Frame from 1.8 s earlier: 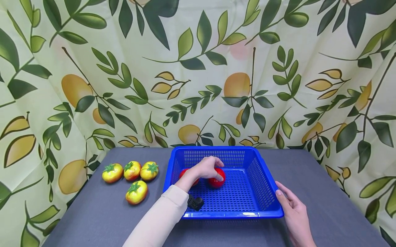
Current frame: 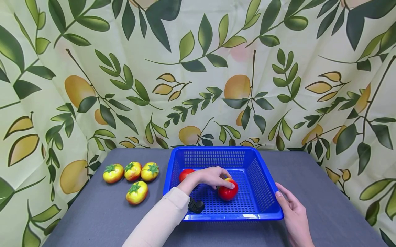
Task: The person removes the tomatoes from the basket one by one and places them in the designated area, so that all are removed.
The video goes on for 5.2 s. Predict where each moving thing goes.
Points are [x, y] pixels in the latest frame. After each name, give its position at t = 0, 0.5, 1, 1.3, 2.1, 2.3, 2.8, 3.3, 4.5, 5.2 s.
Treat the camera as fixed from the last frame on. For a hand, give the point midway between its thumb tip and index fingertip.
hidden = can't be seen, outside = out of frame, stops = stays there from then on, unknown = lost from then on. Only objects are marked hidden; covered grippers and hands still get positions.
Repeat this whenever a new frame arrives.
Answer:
red and yellow tomato: [228, 189] [225, 181] [227, 183] [228, 185] [228, 192] [228, 192] [229, 192] [229, 188] [207, 171] [183, 173]
left hand: [235, 186] [232, 179] [234, 180] [236, 183] [233, 193] [233, 194] [233, 193] [234, 189] [212, 172] [187, 173]

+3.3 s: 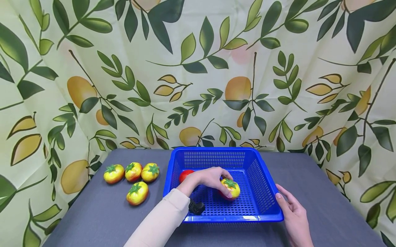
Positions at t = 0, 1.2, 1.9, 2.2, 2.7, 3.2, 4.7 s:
red and yellow tomato: [230, 189] [208, 172] [184, 174] [175, 173] [154, 174] [134, 178] [118, 189]
left hand: [234, 190] [212, 173] [188, 173] [178, 173] [156, 174] [134, 177] [118, 189]

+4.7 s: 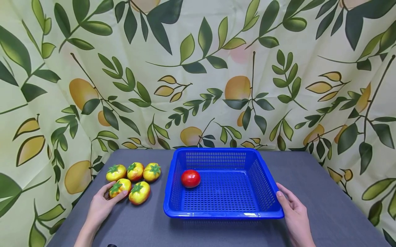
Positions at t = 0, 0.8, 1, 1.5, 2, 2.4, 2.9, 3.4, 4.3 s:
left hand: [120, 188] [122, 188] [121, 188] [121, 189] [119, 188] [119, 188] [118, 187] [134, 171] [189, 168]

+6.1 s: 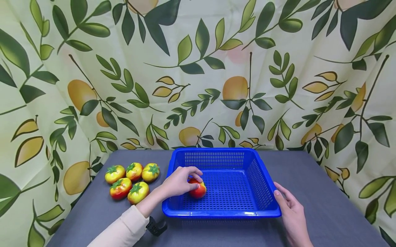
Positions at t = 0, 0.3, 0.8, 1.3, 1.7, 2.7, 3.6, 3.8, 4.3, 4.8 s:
red and yellow tomato: [197, 188] [196, 190] [197, 191] [198, 193] [200, 196] [202, 183] [201, 177] stops
left hand: [203, 183] [203, 184] [204, 187] [205, 192] [205, 193] [205, 181] [203, 175] unknown

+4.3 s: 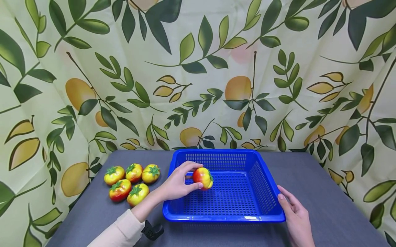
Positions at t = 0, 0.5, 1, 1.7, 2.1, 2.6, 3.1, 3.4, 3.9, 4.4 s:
red and yellow tomato: [202, 179] [201, 177] [158, 167] [104, 181] [93, 186] [94, 192] [96, 194] stops
left hand: [205, 178] [202, 174] [153, 168] [99, 183] [88, 187] [90, 191] [92, 194] [93, 193] [91, 193] [83, 192]

